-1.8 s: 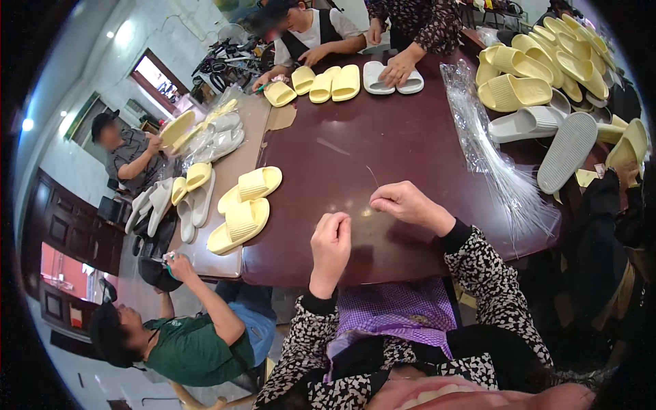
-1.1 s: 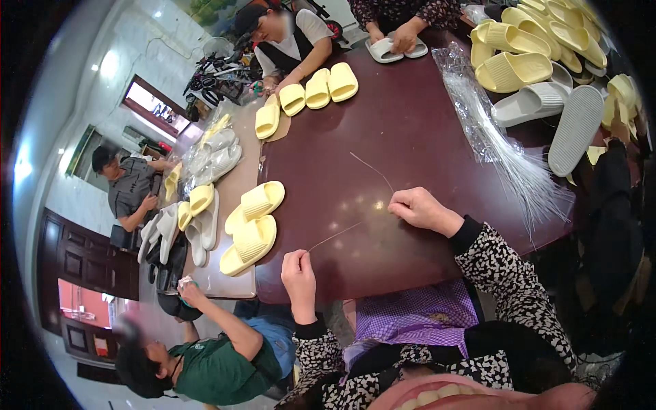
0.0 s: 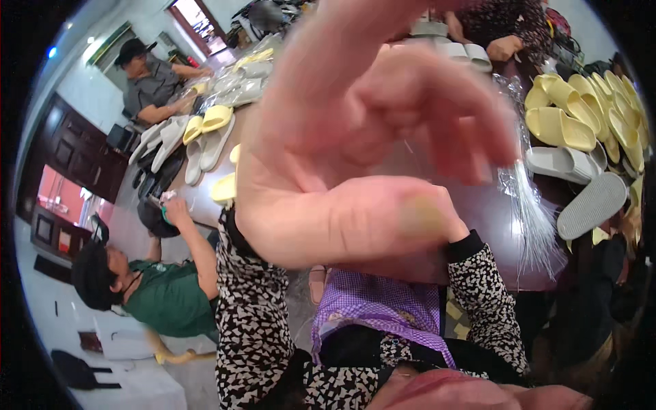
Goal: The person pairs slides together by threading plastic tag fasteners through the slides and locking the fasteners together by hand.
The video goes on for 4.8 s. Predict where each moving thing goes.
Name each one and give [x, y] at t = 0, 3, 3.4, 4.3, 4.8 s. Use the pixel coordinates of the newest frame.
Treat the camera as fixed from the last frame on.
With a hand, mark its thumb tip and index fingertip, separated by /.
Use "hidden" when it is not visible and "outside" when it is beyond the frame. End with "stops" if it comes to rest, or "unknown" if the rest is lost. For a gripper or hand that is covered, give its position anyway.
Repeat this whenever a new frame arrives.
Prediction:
clear plastic tag fastener: hidden [429, 177] [432, 182] [430, 197] [431, 192]
right hand: [411, 191]/[411, 195] [418, 192]/[416, 193] [421, 198]/[419, 198] [428, 200]/[424, 202] [432, 192]/[429, 195]

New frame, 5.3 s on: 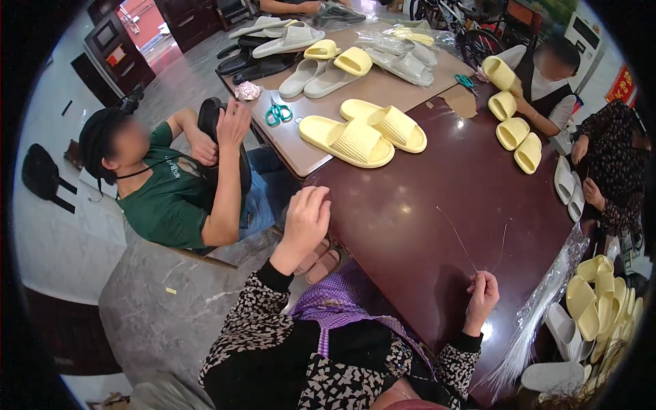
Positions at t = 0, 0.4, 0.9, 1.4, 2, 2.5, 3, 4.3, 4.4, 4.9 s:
clear plastic tag fastener: [479, 272] [478, 271] [479, 272] [481, 272] [511, 277] [507, 275] [509, 276] [444, 323] [439, 322] [430, 322]
black slide: [210, 128] [210, 128] [210, 128] [210, 128] [210, 128] [437, 195] [439, 198] [481, 269] stops
black slide: hidden [264, 151] [264, 151] [264, 151] [264, 151] [264, 151] [465, 246] [486, 286] stops
left hand: [325, 202]/[325, 190] [284, 196]/[280, 184] [273, 201]/[267, 187] [280, 185]/[278, 171] [373, 232]/[388, 208] [414, 208]/[424, 199] [429, 198]/[440, 187] [434, 321]/[442, 320] [432, 320]/[441, 318] [421, 321]/[428, 320]

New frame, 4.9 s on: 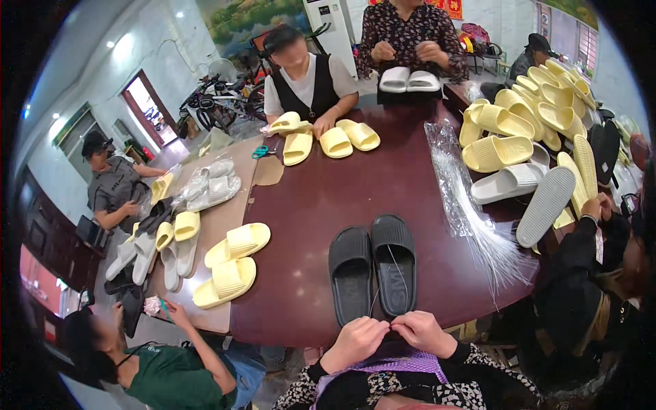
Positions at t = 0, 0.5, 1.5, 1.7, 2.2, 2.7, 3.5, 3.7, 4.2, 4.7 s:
clear plastic tag fastener: [391, 324] [387, 329] [380, 337] [380, 336] [379, 338] [379, 325] [380, 286] [380, 277] [383, 257] [384, 259]
left hand: [385, 331]/[385, 325] [381, 336]/[383, 329] [372, 343]/[373, 339] [371, 341]/[372, 336] [369, 344]/[370, 339] [372, 334]/[371, 328] [371, 294]/[368, 298] [371, 289]/[368, 293] [371, 284]/[369, 289] [373, 278]/[368, 283]
right hand: [395, 327]/[396, 324] [393, 332]/[392, 328] [388, 342]/[389, 337] [387, 340]/[388, 336] [386, 339]/[388, 336] [387, 323]/[389, 321] [386, 286]/[388, 284] [389, 277]/[389, 274] [390, 217]/[400, 216] [385, 213]/[391, 210]

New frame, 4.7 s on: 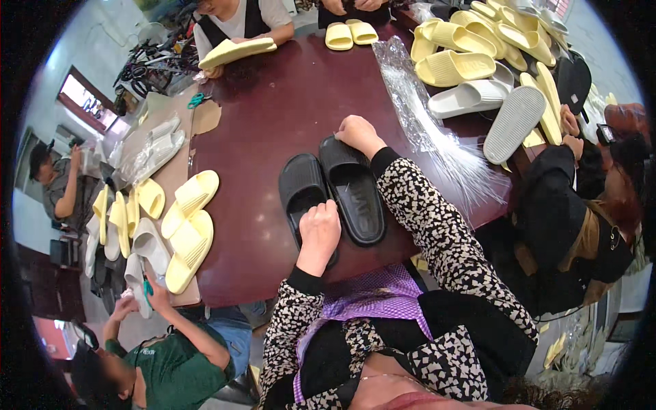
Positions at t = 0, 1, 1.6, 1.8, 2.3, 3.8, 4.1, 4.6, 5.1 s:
clear plastic tag fastener: [342, 184] [341, 184] [288, 161] [287, 162] [289, 158] [309, 166] [308, 171] stops
black slide: [304, 198] [303, 204] [302, 210] [301, 210] [304, 210] [317, 237] stops
left hand: [334, 207]/[330, 212] [318, 209]/[319, 203] [317, 202]/[318, 197] [317, 202]/[318, 196] [317, 202]/[318, 195] [299, 171]/[304, 168] [298, 172]/[303, 171] stops
right hand: [337, 136]/[343, 132] [334, 133]/[336, 130] [289, 162]/[289, 160] [287, 161]/[287, 162] [286, 149]/[288, 151] [315, 168]/[312, 165] [314, 170]/[311, 167] stops

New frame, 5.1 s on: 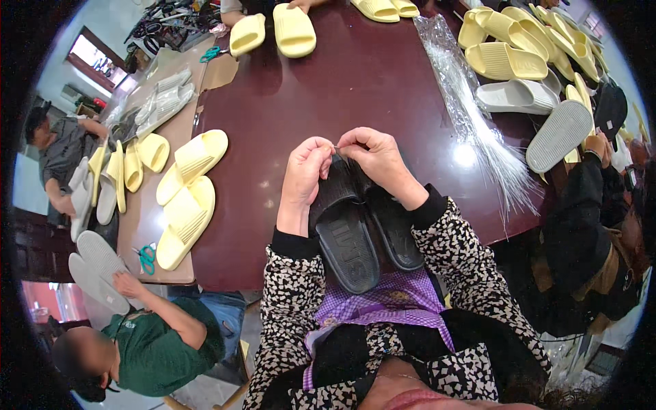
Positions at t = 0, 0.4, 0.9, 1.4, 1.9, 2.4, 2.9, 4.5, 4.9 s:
clear plastic tag fastener: [336, 149] [336, 149] [334, 141] [332, 148] [332, 144] [353, 127] hidden hidden hidden
black slide: [343, 225] [343, 225] [343, 225] [343, 225] [340, 216] [366, 195] [549, 53] [534, 46] [534, 46]
black slide: [393, 217] [393, 217] [393, 217] [375, 208] [378, 199] [420, 175] [580, 76] [565, 63] [565, 63]
left hand: [328, 145]/[332, 148] [331, 145]/[333, 146] [327, 144]/[331, 142] [295, 138]/[295, 131] [286, 142]/[283, 134] [280, 147]/[276, 138] [294, 136]/[290, 127] [289, 143]/[289, 136] [291, 143]/[290, 136]
right hand: [345, 147]/[342, 144] [344, 150]/[343, 147] [346, 142]/[343, 138] [398, 209]/[400, 198] [358, 198]/[381, 196] [393, 177]/[407, 181] [573, 56]/[569, 46] [504, 148]/[505, 145] [527, 156]/[522, 154]

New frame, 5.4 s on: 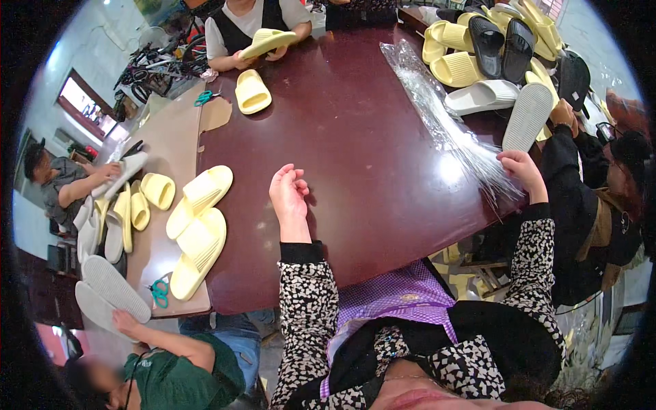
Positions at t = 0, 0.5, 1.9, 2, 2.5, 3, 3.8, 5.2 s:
clear plastic tag fastener: hidden hidden [332, 265] [343, 233] [361, 152] [349, 143] hidden [402, 122]
pair of yellow slides: [199, 230] [199, 230] [199, 230] [199, 230] [198, 225] [214, 190] [483, 46] [462, 95]
pair of light gray slides: [111, 296] [111, 296] [111, 296] [111, 296] [111, 296] [111, 296] [111, 296] [263, 199]
left hand: [290, 171]/[291, 165] [289, 170]/[289, 165] [303, 249]/[302, 239] [262, 254]/[256, 245] [188, 249]/[175, 252] [208, 195]/[205, 188] [466, 5]/[476, 18] [241, 215]/[228, 208]
right hand: [503, 159]/[497, 159] [531, 135]/[524, 123] [343, 254]/[335, 261] [348, 239]/[337, 243] [359, 177]/[353, 179] [351, 174]/[345, 175] [467, 151]/[464, 154] [437, 119]/[432, 116]

